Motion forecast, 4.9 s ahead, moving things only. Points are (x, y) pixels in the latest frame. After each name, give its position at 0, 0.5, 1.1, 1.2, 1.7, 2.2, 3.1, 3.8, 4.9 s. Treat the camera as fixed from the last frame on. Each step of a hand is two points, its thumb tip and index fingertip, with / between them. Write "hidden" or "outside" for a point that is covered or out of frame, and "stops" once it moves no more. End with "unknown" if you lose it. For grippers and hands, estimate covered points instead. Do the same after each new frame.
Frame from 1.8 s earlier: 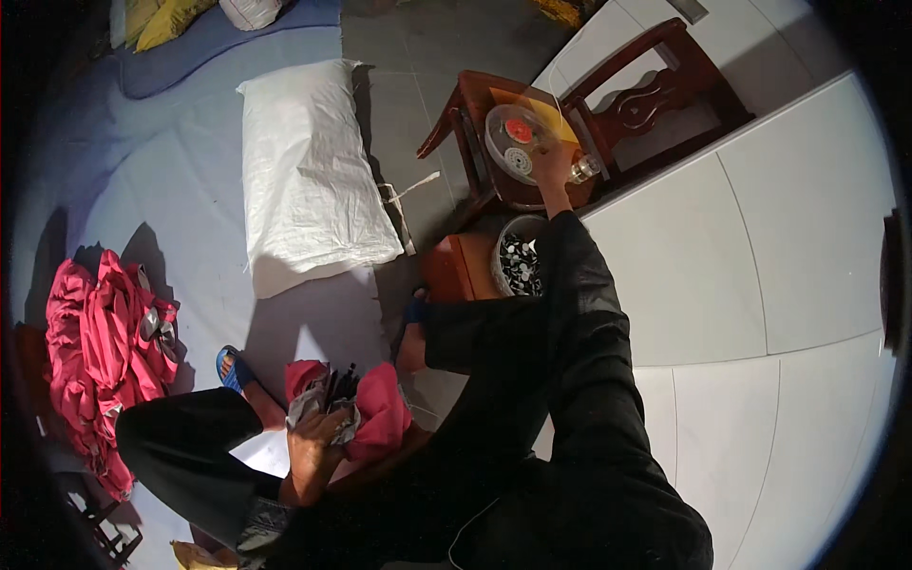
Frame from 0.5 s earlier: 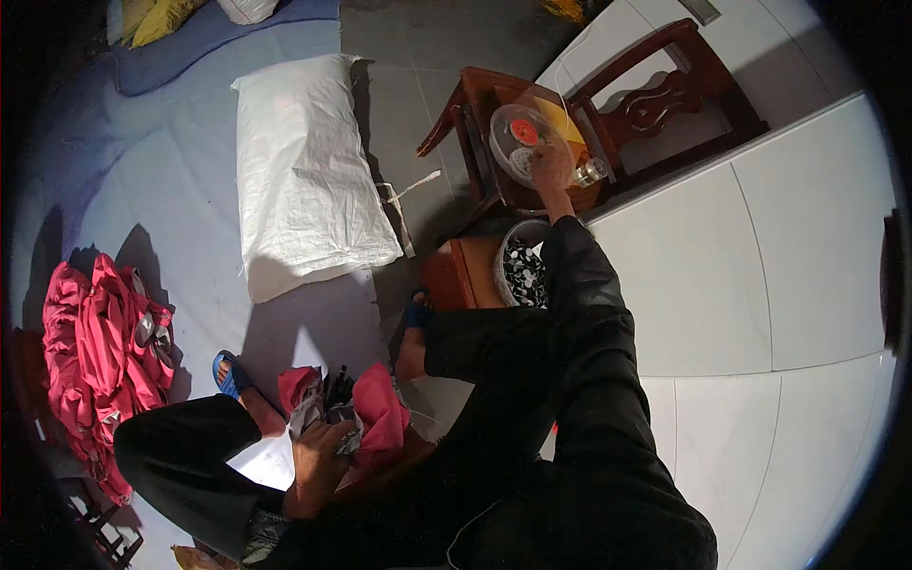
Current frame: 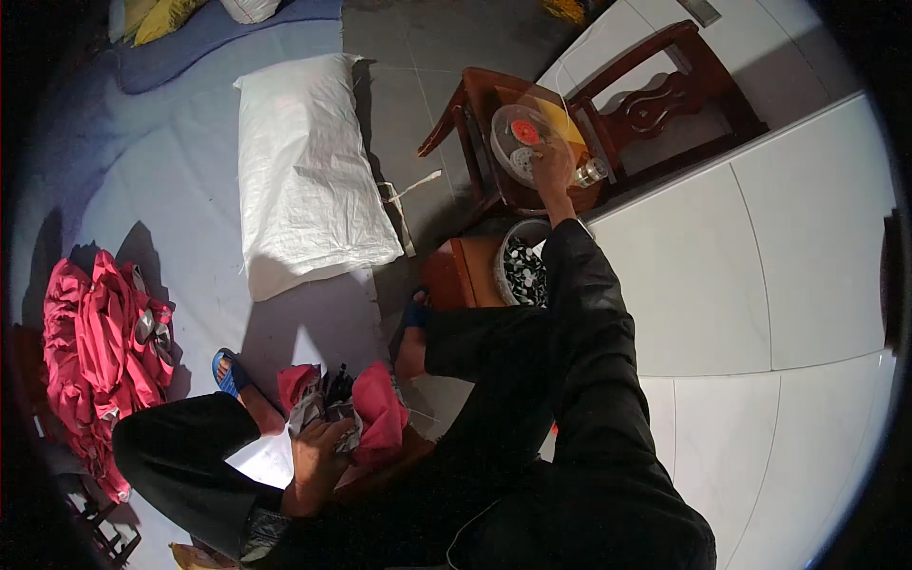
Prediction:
pink umbrella with silver lining: (345, 412) (345, 411) (345, 411) (345, 411) (348, 410) (343, 414) (346, 416) (324, 415) (291, 442)
small white round patch: (522, 161) (522, 161) (523, 162) (524, 163) (527, 162) (517, 162) (544, 155) (347, 246) (278, 404)
left hand: (342, 450)/(349, 423) (341, 450)/(350, 423) (343, 450)/(351, 424) (343, 451)/(351, 425) (345, 450)/(352, 423) (343, 450)/(347, 425) (346, 450)/(350, 426) (321, 440)/(327, 412) (279, 448)/(266, 431)
right hand: (536, 155)/(536, 145) (536, 156)/(538, 154) (537, 152)/(540, 149) (536, 156)/(539, 152) (531, 160)/(532, 151) (521, 160)/(526, 157) (547, 149)/(549, 136) (360, 242)/(361, 242) (288, 410)/(286, 406)

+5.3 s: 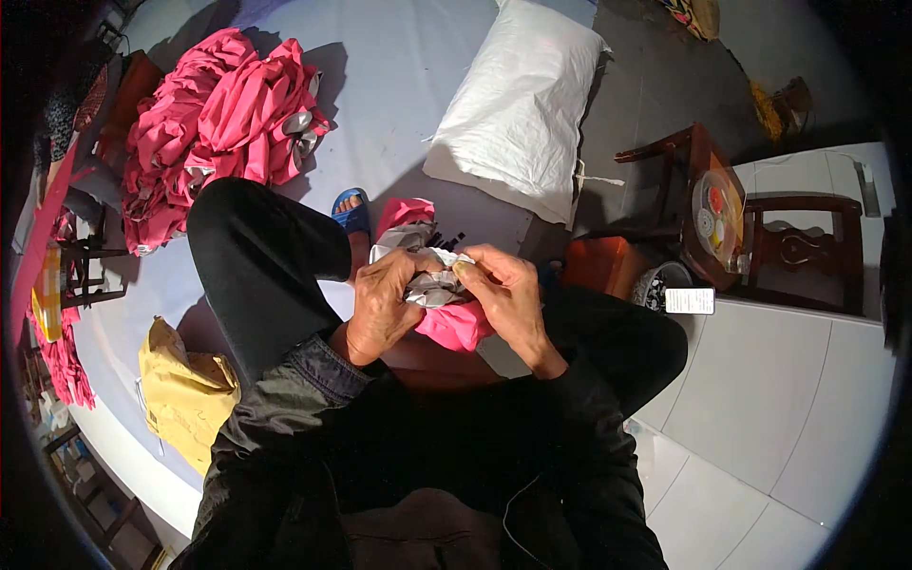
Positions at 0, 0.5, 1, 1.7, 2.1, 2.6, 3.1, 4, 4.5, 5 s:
small white round patch: (445, 258) (443, 267) (439, 268) (442, 265) (440, 266) (437, 272) (441, 267) (436, 270) (441, 267) (444, 319)
left hand: (419, 291)/(432, 264) (418, 294)/(434, 230) (433, 288)/(438, 250) (422, 285)/(432, 260) (416, 285)/(427, 263) (410, 288)/(427, 258) (416, 280)/(419, 258) (413, 283)/(433, 257) (411, 292)/(430, 262) (413, 340)/(430, 313)
right hand: (461, 268)/(455, 260) (458, 272)/(454, 260) (458, 275)/(454, 266) (456, 272)/(452, 263) (454, 272)/(451, 260) (454, 275)/(452, 260) (467, 266)/(474, 252) (459, 267)/(461, 259) (457, 269)/(456, 259) (483, 248)/(474, 243)

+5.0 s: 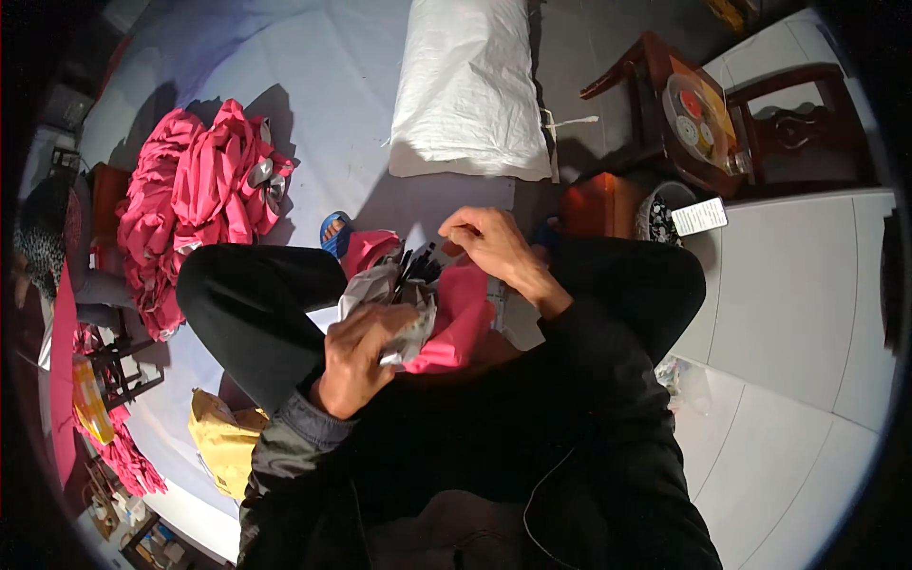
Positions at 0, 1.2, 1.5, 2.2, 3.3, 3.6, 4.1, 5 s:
pink umbrella with silver lining: (420, 304) (421, 305) (420, 280) (445, 274) (445, 284) (448, 283) stops
small white round patch: (422, 316) (455, 399) hidden hidden hidden hidden hidden hidden
left hand: (398, 346)/(406, 315) (420, 413)/(441, 390) (405, 356)/(418, 336) (426, 356)/(441, 333) (422, 374)/(442, 349) (422, 368)/(441, 345) (426, 365)/(444, 341) (435, 365)/(441, 352)
right hand: (454, 232)/(445, 230) (451, 197)/(448, 199) (472, 178)/(459, 184) (514, 168)/(493, 180) (507, 182)/(492, 189) (508, 185)/(496, 186) (504, 187)/(499, 189) (513, 178)/(502, 183)

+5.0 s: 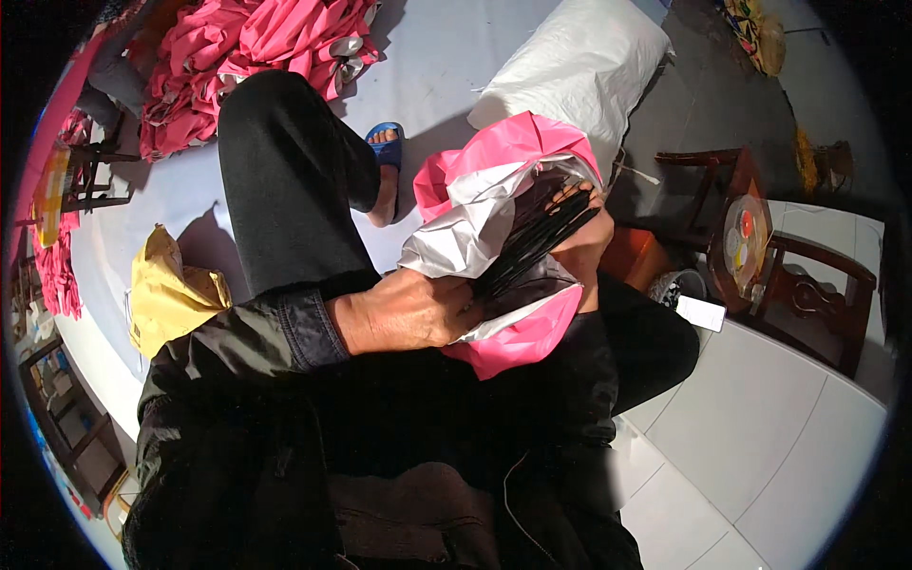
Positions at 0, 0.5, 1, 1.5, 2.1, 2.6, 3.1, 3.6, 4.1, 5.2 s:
pink umbrella with silver lining: (504, 242) (509, 244) (493, 239) (497, 231) (502, 222) (499, 221) (481, 221) (484, 228) (474, 225) (459, 244)
left hand: (456, 317)/(467, 307) (458, 314)/(472, 304) (443, 303)/(468, 293) (440, 298)/(463, 288) (446, 280)/(465, 276) (448, 277)/(470, 261) (451, 294)/(472, 275) (448, 300)/(477, 276) (458, 308)/(485, 290) (460, 332)/(474, 302)
right hand: (597, 191)/(587, 190) (600, 191)/(591, 189) (578, 191)/(569, 189) (583, 187)/(567, 182) (582, 174)/(551, 177) (560, 171)/(538, 174) (531, 164)/(518, 167) (522, 161)/(505, 169) (509, 167)/(498, 177) (499, 176)/(491, 191)

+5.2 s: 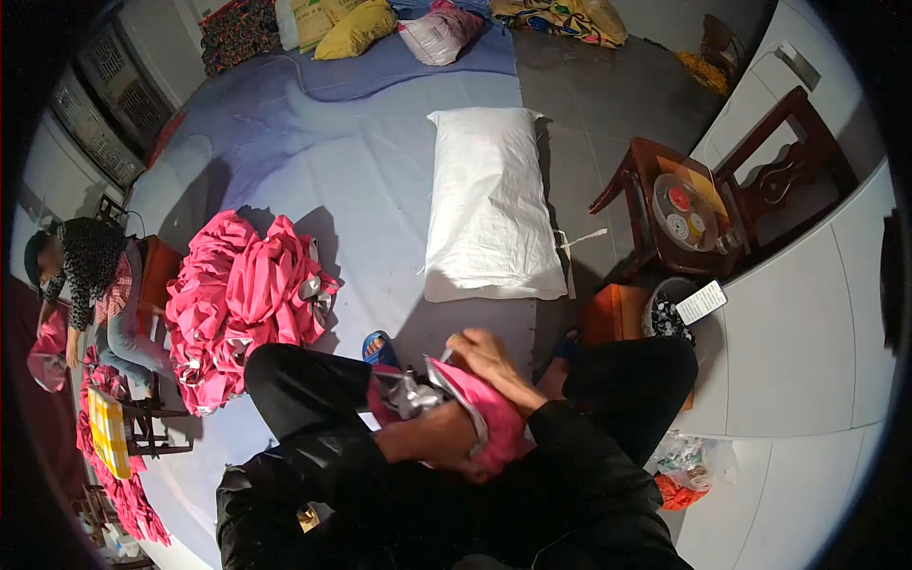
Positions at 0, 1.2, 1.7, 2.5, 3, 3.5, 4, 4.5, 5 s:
pink umbrella with silver lining: (449, 402) (424, 370) (422, 369) (414, 366) (411, 355) (405, 351) (407, 347) (403, 347) (397, 341)
left hand: (481, 463)/(483, 437) (424, 364)/(411, 375) (416, 351)/(412, 364) (435, 362)/(426, 355) (447, 362)/(421, 348) (440, 355)/(412, 350) (444, 356)/(413, 350) (438, 356)/(408, 357) (437, 357)/(400, 369)
right hand: (453, 336)/(456, 350) (439, 346)/(413, 334) (435, 337)/(408, 321) (440, 349)/(404, 336) (443, 348)/(419, 334) (436, 338)/(415, 331) (444, 340)/(425, 332) (435, 343)/(429, 331) (431, 342)/(443, 337)

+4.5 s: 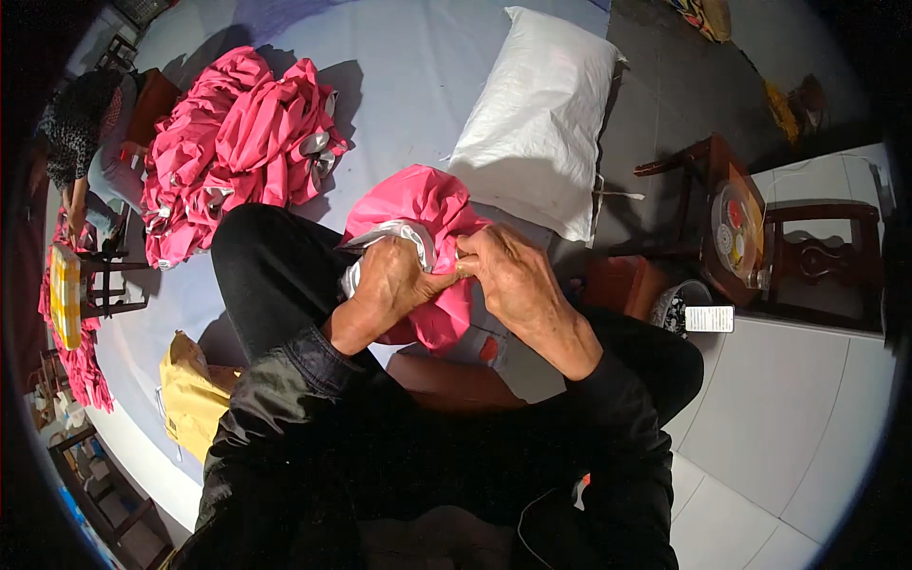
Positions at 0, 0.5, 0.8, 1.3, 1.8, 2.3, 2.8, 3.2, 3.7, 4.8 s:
right hand: (468, 260)/(469, 245) (464, 258)/(482, 257) (463, 255)/(480, 256) (471, 250)/(482, 244) (470, 273)/(484, 260) (468, 269)/(485, 254) (470, 267)/(490, 257) (468, 267)/(485, 254) (467, 270)/(485, 256) (469, 273)/(488, 262)

